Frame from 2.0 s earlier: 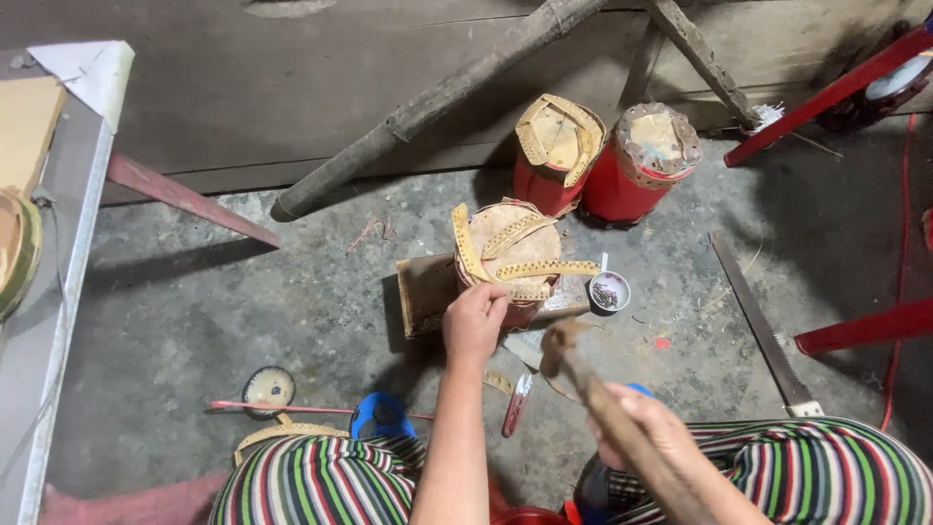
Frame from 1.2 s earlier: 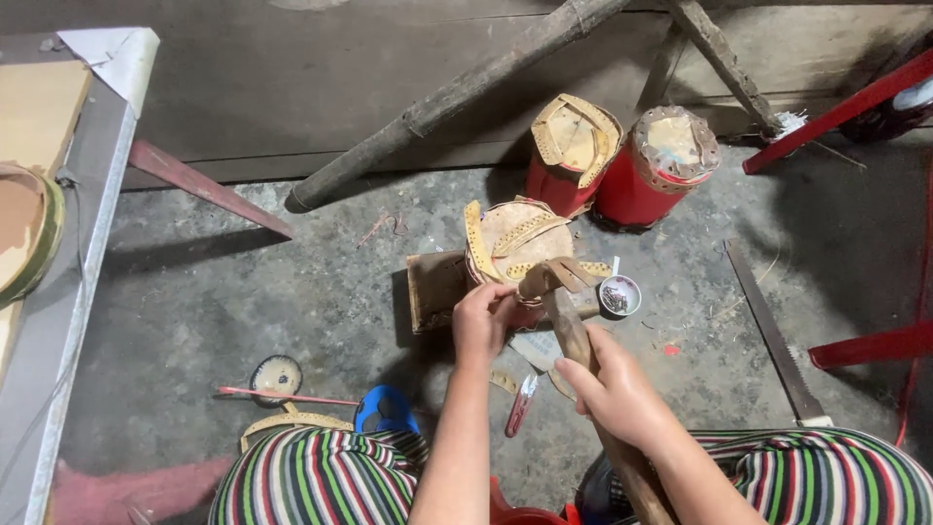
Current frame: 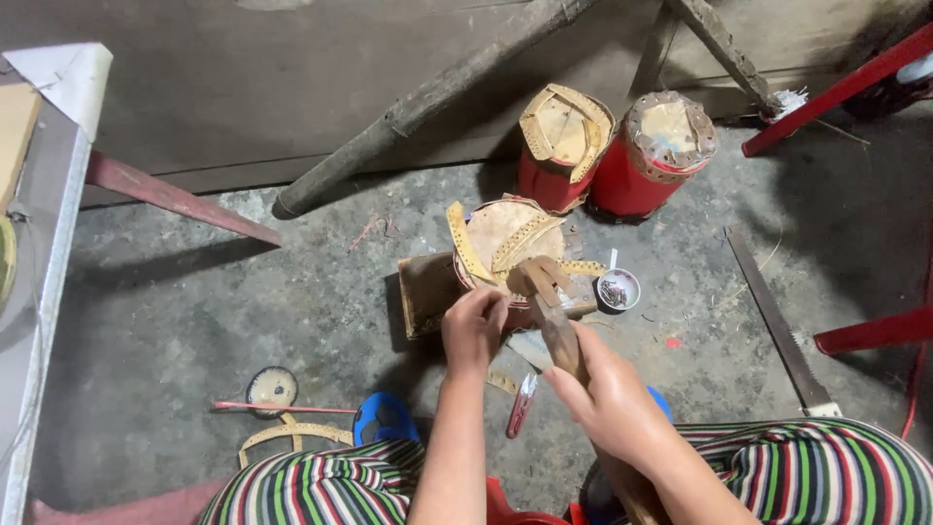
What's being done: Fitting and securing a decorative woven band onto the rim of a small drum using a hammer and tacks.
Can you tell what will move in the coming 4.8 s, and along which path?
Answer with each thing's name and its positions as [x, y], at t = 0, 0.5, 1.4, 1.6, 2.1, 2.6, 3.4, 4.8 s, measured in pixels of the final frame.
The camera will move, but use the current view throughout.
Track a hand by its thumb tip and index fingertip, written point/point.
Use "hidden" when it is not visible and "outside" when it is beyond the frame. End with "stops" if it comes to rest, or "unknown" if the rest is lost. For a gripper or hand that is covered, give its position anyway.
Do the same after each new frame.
left hand: [504, 301]/[508, 304] [503, 301]/[505, 309] [502, 300]/[503, 293] [502, 299]/[503, 302] [501, 301]/[501, 303] [503, 297]/[505, 297] [500, 302]/[507, 300] [483, 294]/[474, 280]
right hand: [551, 370]/[551, 334] [546, 374]/[547, 332] [546, 370]/[547, 336] [542, 369]/[542, 332] [540, 369]/[542, 328] [537, 365]/[539, 330] [539, 365]/[542, 319] [551, 363]/[568, 365]

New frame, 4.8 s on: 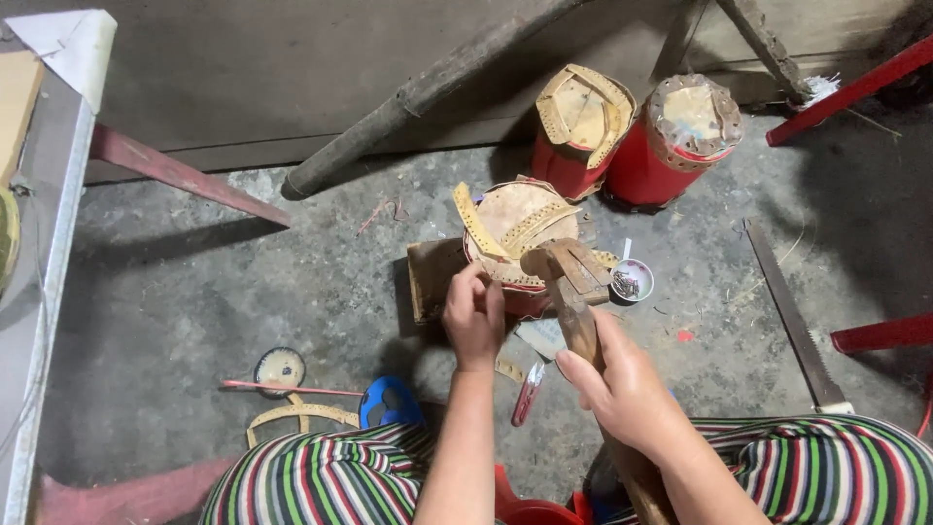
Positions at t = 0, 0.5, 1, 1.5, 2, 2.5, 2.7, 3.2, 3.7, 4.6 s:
wooden-handled claw hammer: [589, 357] [567, 348] [576, 349] [563, 350] [598, 337] [567, 347] [569, 343] [564, 342] [559, 343] [574, 353]
left hand: [494, 282]/[485, 266] [492, 271]/[478, 262] [495, 264]/[479, 261] [492, 267]/[479, 262] [491, 265]/[474, 258] [490, 266]/[475, 258] [492, 266]/[475, 259] [495, 267]/[479, 259] [495, 266]/[481, 260] [516, 283]/[517, 275]
right hand: [564, 355]/[581, 357] [544, 348]/[547, 318] [556, 353]/[558, 317] [547, 354]/[549, 333] [569, 323]/[579, 322] [543, 336]/[551, 312] [545, 341]/[551, 316] [545, 346]/[543, 326] [538, 344]/[541, 311] [553, 341]/[561, 311]

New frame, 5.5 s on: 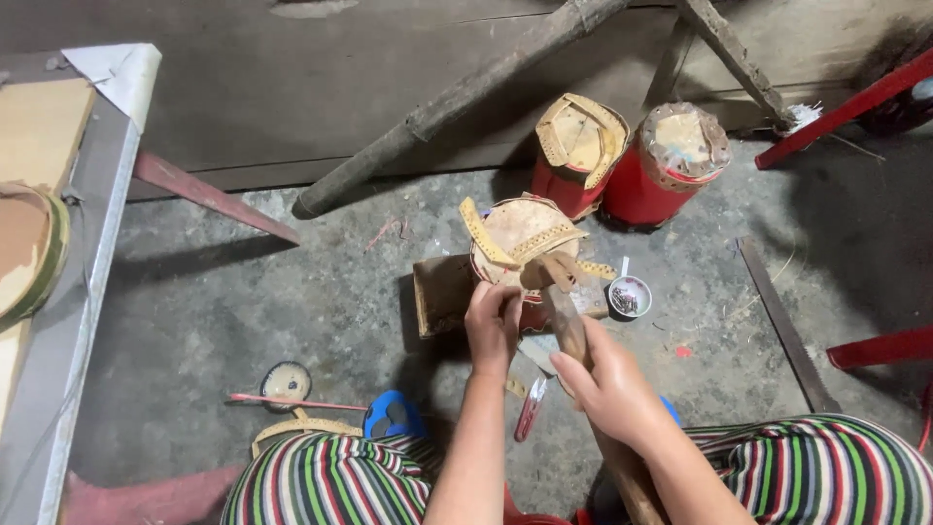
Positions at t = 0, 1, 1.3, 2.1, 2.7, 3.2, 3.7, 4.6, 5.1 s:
left hand: [521, 290]/[519, 295] [518, 290]/[521, 294] [520, 286]/[520, 289] [499, 277]/[483, 285] [500, 275]/[484, 282] [501, 274]/[484, 284] [501, 273]/[484, 284] [497, 274]/[489, 273] [519, 285]/[523, 278]
right hand: [557, 352]/[557, 342] [553, 356]/[557, 319] [559, 348]/[562, 329] [561, 362]/[570, 356] [557, 358]/[562, 341] [555, 352]/[560, 320] [545, 357]/[554, 325] [559, 347]/[568, 337] [558, 344]/[565, 329]

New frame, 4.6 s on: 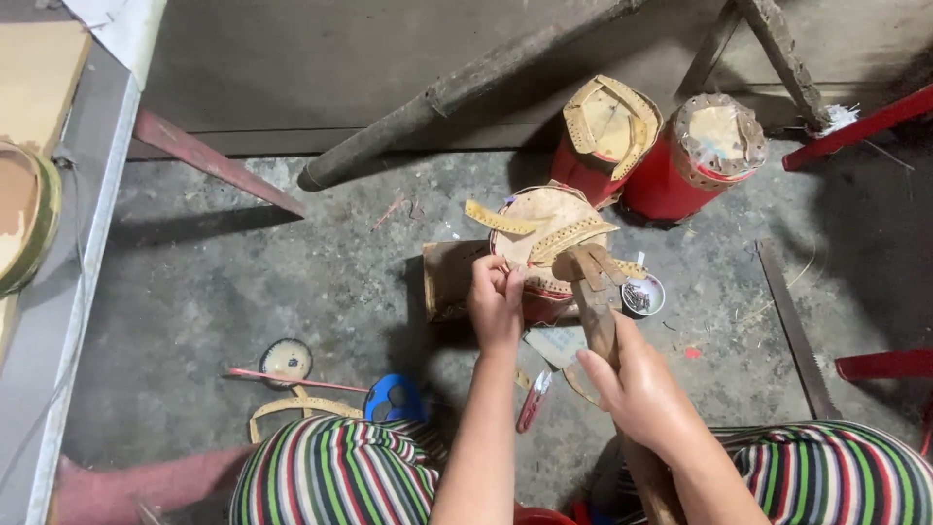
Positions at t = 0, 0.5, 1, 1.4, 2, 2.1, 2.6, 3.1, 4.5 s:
left hand: [518, 268]/[507, 266] [539, 281]/[545, 273] [532, 293]/[536, 287] [535, 294]/[537, 284] [519, 274]/[506, 266] [519, 275]/[507, 268] [520, 278]/[512, 268] [516, 277]/[513, 269] [531, 279]/[533, 266]
right hand: [582, 352]/[591, 341] [578, 346]/[585, 329] [580, 345]/[585, 328] [579, 346]/[587, 330] [576, 347]/[587, 326] [577, 350]/[586, 321] [583, 351]/[586, 342] [583, 350]/[591, 343] [587, 351]/[599, 328]

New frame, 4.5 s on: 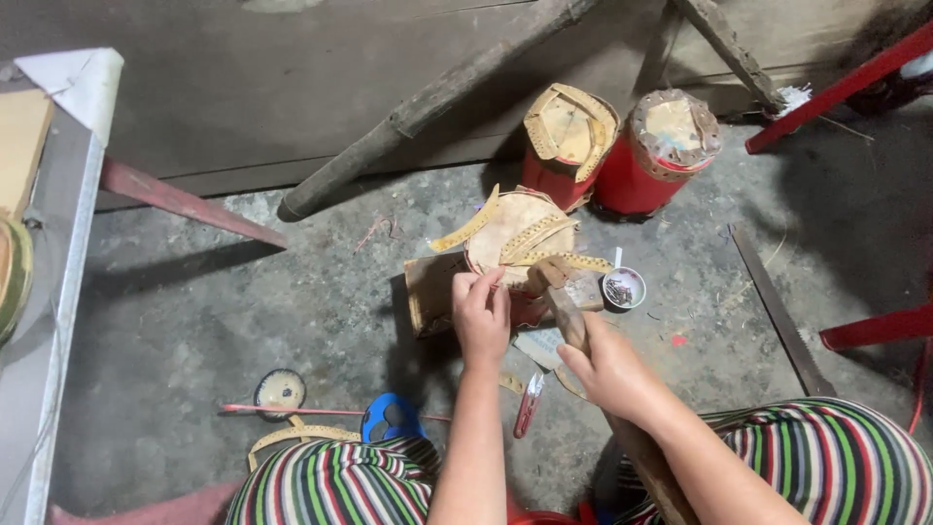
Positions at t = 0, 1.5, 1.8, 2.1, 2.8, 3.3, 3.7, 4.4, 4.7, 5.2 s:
wooden-handled claw hammer: [592, 365] [584, 350] [588, 337] [592, 347] [608, 345] [602, 346] [606, 361] [605, 360] [612, 364] [659, 357]
left hand: [501, 285]/[502, 272] [494, 278]/[474, 268] [490, 278]/[474, 268] [491, 277]/[477, 268] [493, 275]/[477, 268] [491, 276]/[476, 268] [492, 275]/[478, 269] [495, 278]/[479, 270] [490, 277]/[476, 272] [500, 272]/[459, 261]
right hand: [560, 349]/[571, 326] [548, 322]/[557, 309] [553, 318]/[558, 310] [562, 325]/[566, 315] [558, 326]/[571, 307] [564, 329]/[571, 315] [568, 345]/[579, 329] [553, 337]/[567, 310] [566, 337]/[575, 310] [616, 277]/[613, 283]

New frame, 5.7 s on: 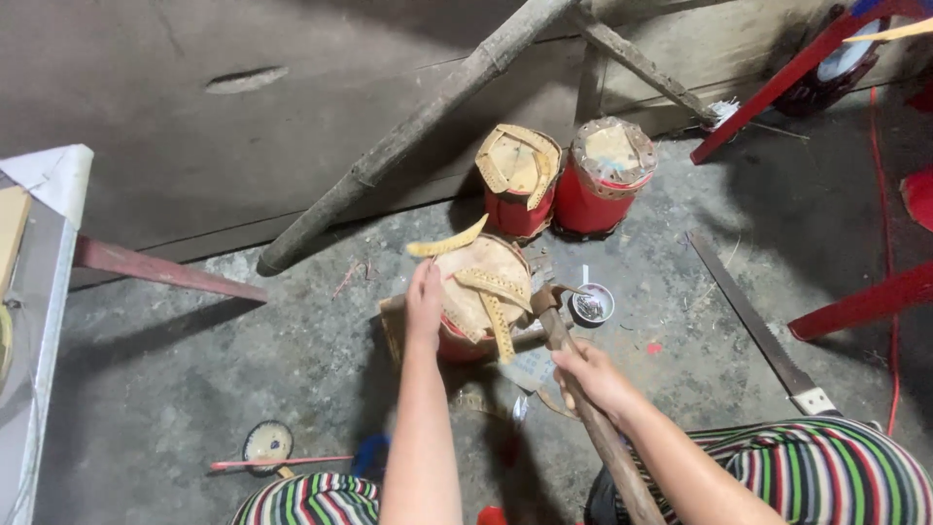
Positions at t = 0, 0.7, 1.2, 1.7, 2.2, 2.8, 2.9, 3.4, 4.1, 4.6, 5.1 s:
wooden-handled claw hammer: [586, 397] [569, 402] [582, 435] [569, 464] stops
small red drum with woven strips: [478, 292] [473, 295] [476, 293] [471, 295] [463, 297] [463, 305] [463, 306] [464, 299] stops
left hand: [436, 265]/[431, 260] [438, 266]/[430, 254] [452, 297]/[426, 261] [440, 299]/[420, 264] [444, 303]/[416, 267] [434, 298]/[408, 277] [424, 299]/[400, 287] [475, 357]/[446, 360] [420, 336]/[428, 328] [420, 325]/[428, 326] [420, 325]/[420, 328]
right hand: [554, 355]/[552, 355] [544, 373]/[548, 383] [557, 414]/[560, 402] [567, 437]/[573, 414] [503, 263]/[502, 235] [502, 270]/[499, 249] [507, 272]/[516, 242] [493, 313]/[488, 288] [500, 294]/[506, 264] [502, 304]/[506, 270] [501, 302]/[512, 263]

